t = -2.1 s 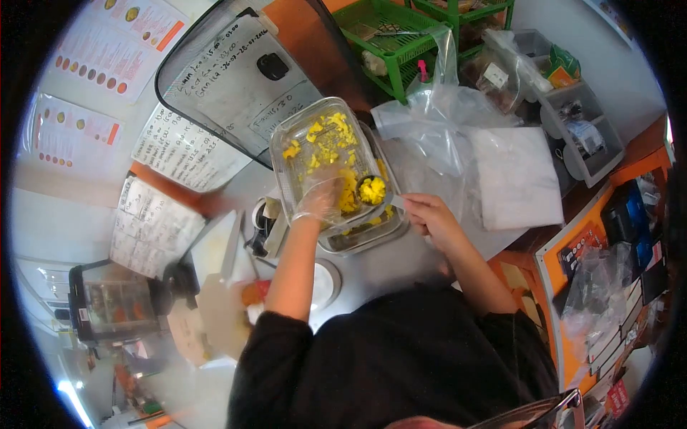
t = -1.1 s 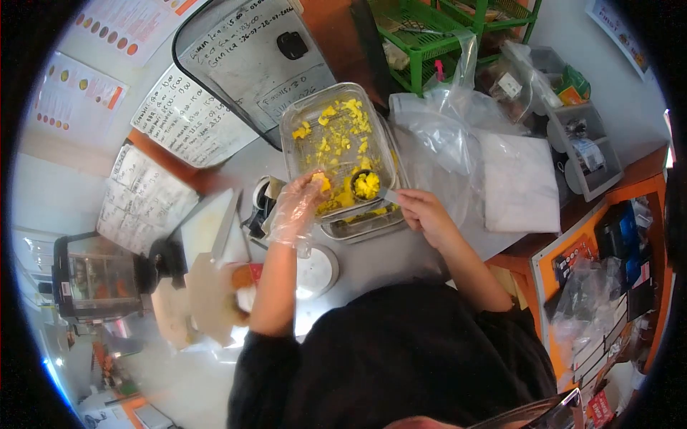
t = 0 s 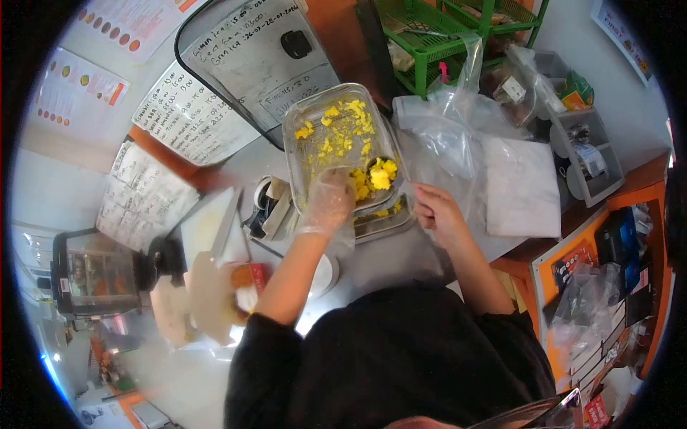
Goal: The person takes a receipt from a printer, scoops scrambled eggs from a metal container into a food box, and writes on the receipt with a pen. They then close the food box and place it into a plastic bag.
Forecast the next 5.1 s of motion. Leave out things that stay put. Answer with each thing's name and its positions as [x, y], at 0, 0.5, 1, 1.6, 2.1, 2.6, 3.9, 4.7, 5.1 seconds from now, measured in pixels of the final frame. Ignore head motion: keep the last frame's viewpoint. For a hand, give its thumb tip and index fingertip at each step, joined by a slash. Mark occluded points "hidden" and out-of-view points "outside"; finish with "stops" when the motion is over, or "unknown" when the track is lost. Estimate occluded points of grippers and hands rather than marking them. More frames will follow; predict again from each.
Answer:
black scoop with metal handle: [382, 174] [389, 173] [391, 176] [373, 182] [383, 174] [366, 181] [385, 169] stops
left hand: [346, 186]/[347, 170] [345, 186]/[347, 177] [359, 176]/[365, 169] [333, 177]/[337, 160] [354, 189]/[351, 182] [342, 170]/[340, 159] [350, 183]/[353, 176] [360, 175]/[354, 178] [356, 179]/[352, 180]
right hand: [418, 190]/[406, 185] [423, 189]/[411, 184] [425, 193]/[414, 186] [408, 196]/[395, 192] [418, 189]/[406, 184] [399, 195]/[387, 192] [420, 187]/[408, 182] stops

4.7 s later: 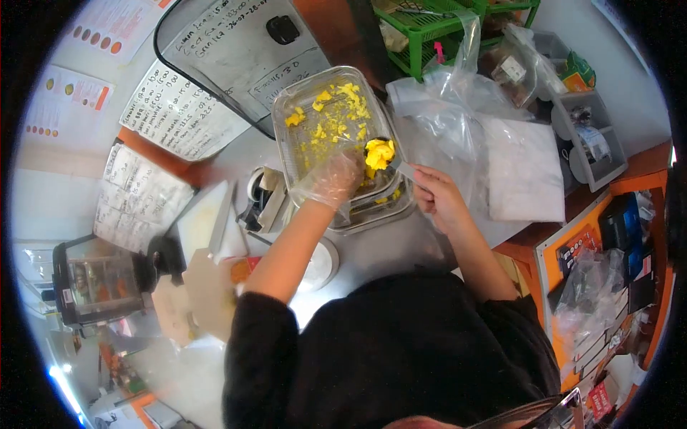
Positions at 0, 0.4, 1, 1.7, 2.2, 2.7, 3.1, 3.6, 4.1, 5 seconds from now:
black scoop with metal handle: [380, 154] [379, 158] [366, 170] [382, 158] [379, 159] [374, 163] [368, 174] [358, 172] [363, 180] [177, 320]
left hand: [355, 161]/[349, 164] [352, 165]/[347, 167] [351, 169]/[352, 155] [344, 173]/[345, 173] [353, 187]/[361, 179] [346, 181]/[349, 172] [357, 174]/[365, 163] [348, 173]/[335, 146] [359, 184]/[357, 165] [183, 352]/[183, 346]
right hand: [417, 173]/[403, 167] [417, 176]/[403, 170] [402, 185]/[389, 181] [421, 175]/[406, 168] [416, 177]/[403, 171] [410, 180]/[396, 174] [393, 181]/[380, 178] [390, 184]/[380, 186] [387, 191]/[375, 192] [186, 323]/[185, 318]

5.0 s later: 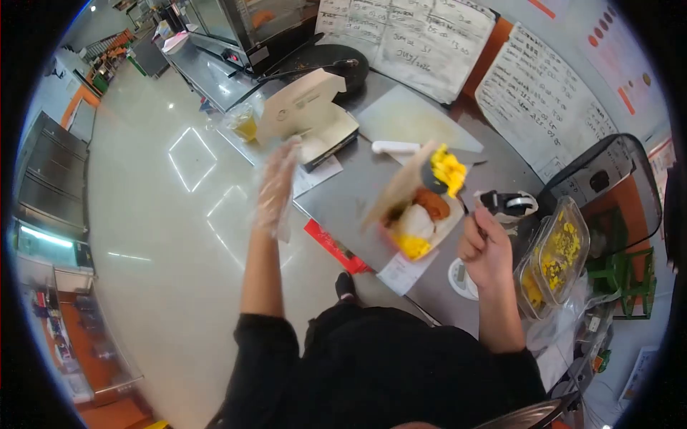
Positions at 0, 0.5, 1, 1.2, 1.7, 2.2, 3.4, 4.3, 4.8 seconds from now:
black scoop with metal handle: [443, 175] [316, 131] [310, 141] [302, 141] [318, 135] [577, 226] [568, 277] [580, 310] hidden
left hand: [297, 158]/[299, 151] [315, 164]/[299, 161] [294, 167]/[290, 153] [290, 169]/[287, 155] [281, 148]/[283, 135] [324, 145]/[321, 140] [520, 281]/[514, 274] [557, 239]/[552, 233] [549, 269]/[548, 239]
right hand: [483, 211]/[469, 199] [330, 149]/[331, 143] [318, 160]/[319, 150] [313, 167]/[312, 157] [328, 157]/[329, 145] [564, 259]/[569, 253] [567, 292]/[568, 279] [568, 326]/[576, 317] [558, 297]/[557, 291]

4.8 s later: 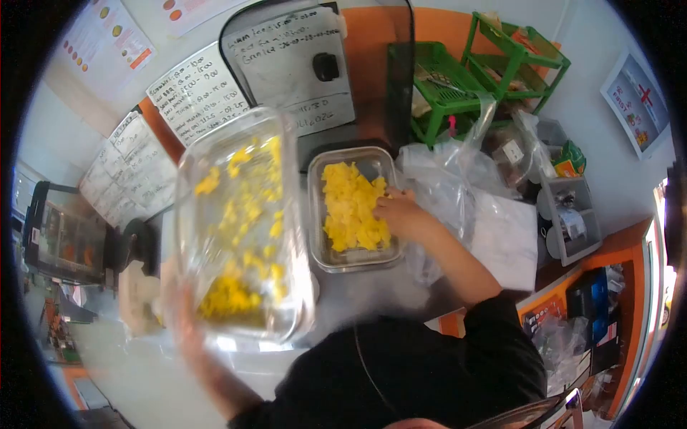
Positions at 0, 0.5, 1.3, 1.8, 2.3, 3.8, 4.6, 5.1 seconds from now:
metal tray with scrambled egg scraps: [243, 227] [145, 348] [143, 405] [162, 414] hidden [80, 303] [82, 295] [82, 295]
black mesh food cover: [320, 75] [316, 69] [355, 200] stops
left hand: [193, 313]/[187, 285] [163, 412]/[160, 405] outside outside unknown
right hand: [390, 218]/[380, 215] outside [378, 295]/[372, 291] [278, 279]/[263, 275] unknown

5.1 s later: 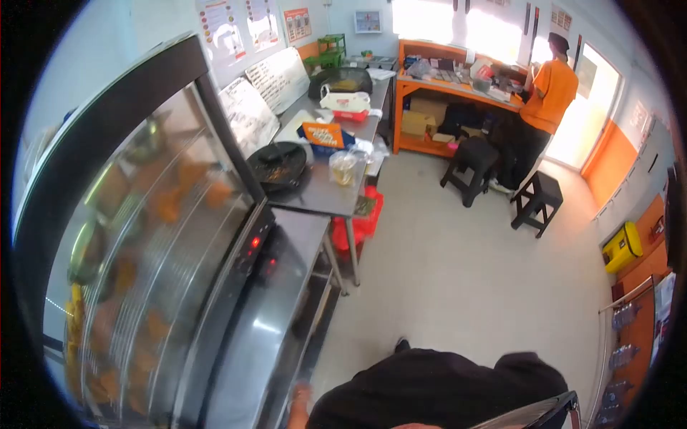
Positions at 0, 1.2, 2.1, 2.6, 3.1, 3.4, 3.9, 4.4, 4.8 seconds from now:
black pen: hidden hidden hidden hidden [413, 169] [456, 155] [422, 103] [384, 106] [378, 102]
left hand: [309, 383]/[307, 380] [402, 201]/[396, 191] [261, 293]/[252, 291] [249, 278]/[240, 288] [301, 245]/[291, 257] [385, 239]/[380, 247] [394, 118]/[394, 117] [377, 109]/[368, 104] [381, 111]/[377, 106]
right hand: [482, 365]/[480, 367] [413, 181]/[411, 177] [278, 246]/[270, 248] [288, 254]/[288, 256] [417, 172]/[409, 168] [452, 149]/[451, 154] [416, 101]/[412, 103] [380, 108]/[376, 104] [375, 104]/[371, 102]

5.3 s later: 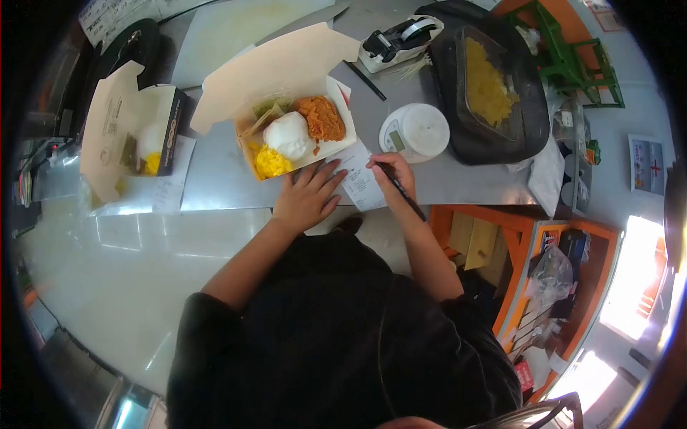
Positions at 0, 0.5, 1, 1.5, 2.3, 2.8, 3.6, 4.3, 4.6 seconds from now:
black pen: [401, 191] [404, 177] [401, 182] [411, 185] stops
right hand: [377, 166]/[374, 158] [369, 174]/[374, 173] [367, 173]/[372, 174] [377, 179]/[377, 176] [376, 178]/[379, 176] [373, 181]/[376, 179] [377, 180]/[381, 180] [376, 184]/[380, 183] [374, 177]/[378, 177]

